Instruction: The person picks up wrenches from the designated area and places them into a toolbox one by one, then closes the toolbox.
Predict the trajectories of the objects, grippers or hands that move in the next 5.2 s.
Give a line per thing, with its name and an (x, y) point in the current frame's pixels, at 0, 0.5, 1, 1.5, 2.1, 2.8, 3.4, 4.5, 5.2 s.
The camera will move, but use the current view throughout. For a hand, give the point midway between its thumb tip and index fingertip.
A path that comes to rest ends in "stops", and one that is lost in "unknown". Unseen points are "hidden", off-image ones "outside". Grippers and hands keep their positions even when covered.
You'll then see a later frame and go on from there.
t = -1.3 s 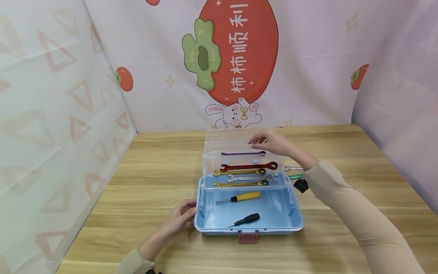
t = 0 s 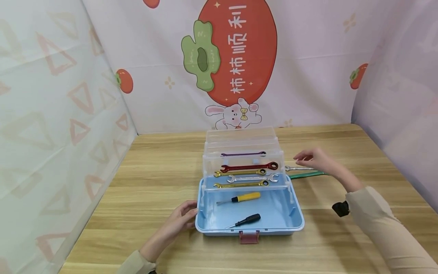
green ratchet wrench: (309, 175) (302, 176) (303, 175) (302, 176) (302, 177) (302, 178) (302, 178) (306, 159) (300, 142)
right hand: (298, 162) (301, 175) (301, 177) (300, 177) (301, 177) (302, 180) (302, 179) (308, 161) (301, 143)

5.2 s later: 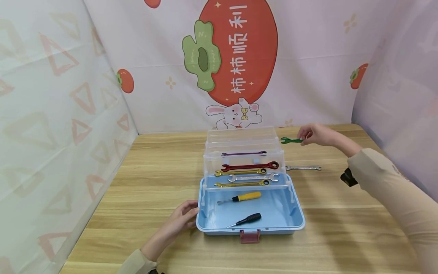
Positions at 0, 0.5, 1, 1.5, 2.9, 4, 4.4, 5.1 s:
green ratchet wrench: (301, 141) (292, 132) (273, 130) (257, 133) (244, 144) (244, 148) (244, 148) (250, 149)
right hand: (301, 143) (292, 134) (273, 132) (255, 134) (241, 146) (240, 151) (240, 151) (246, 145)

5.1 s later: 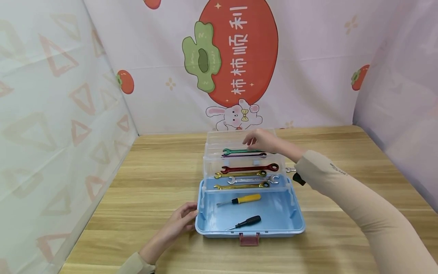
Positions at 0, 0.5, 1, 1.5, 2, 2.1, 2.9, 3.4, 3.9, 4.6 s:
small silver wrench: (292, 170) (292, 170) (292, 170) (292, 170) (292, 170) (292, 170) (298, 169) (298, 169) (298, 170) (303, 171)
right hand: (246, 147) (257, 144) (275, 142) (291, 145) (296, 156) (297, 158) (298, 169) stops

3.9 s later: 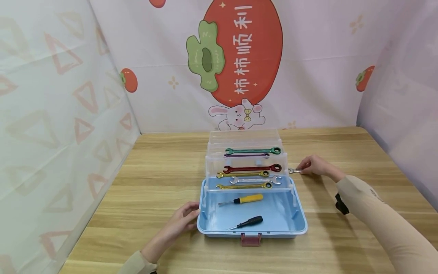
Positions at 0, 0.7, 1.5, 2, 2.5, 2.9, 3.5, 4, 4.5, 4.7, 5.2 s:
small silver wrench: (302, 171) (307, 172) (307, 173) (310, 164) (312, 154) (313, 148) (308, 139) (299, 133) (290, 131) (284, 131) (269, 132)
right hand: (300, 171) (301, 172) (303, 173) (306, 164) (307, 155) (307, 148) (303, 138) (295, 132) (285, 130) (279, 129) (263, 131)

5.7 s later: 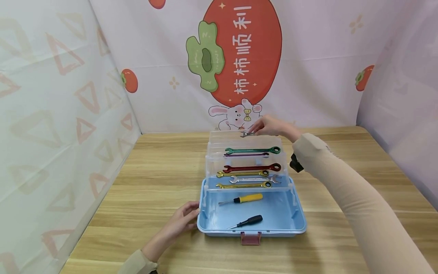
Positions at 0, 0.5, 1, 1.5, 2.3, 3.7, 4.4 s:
left hand: (201, 207) (201, 208) (201, 208) (201, 208) (201, 208) (196, 190) (199, 172)
right hand: (253, 133) (249, 137) (248, 140) (248, 140) (249, 137) (280, 139) (293, 148)

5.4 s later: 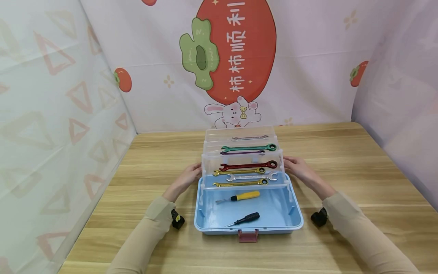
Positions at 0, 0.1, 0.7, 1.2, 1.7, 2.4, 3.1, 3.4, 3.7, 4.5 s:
blue toolbox with clear lid: (246, 184) (246, 184) (245, 184) (246, 184) (246, 184) (247, 183) (247, 183) (247, 184) (247, 186) (248, 196)
left hand: (203, 165) (203, 166) (203, 166) (204, 165) (200, 162) (198, 161) (195, 163) (191, 159) (191, 158) (194, 175)
right hand: (282, 158) (281, 159) (283, 160) (283, 159) (285, 155) (286, 155) (291, 155) (296, 151) (297, 151) (298, 167)

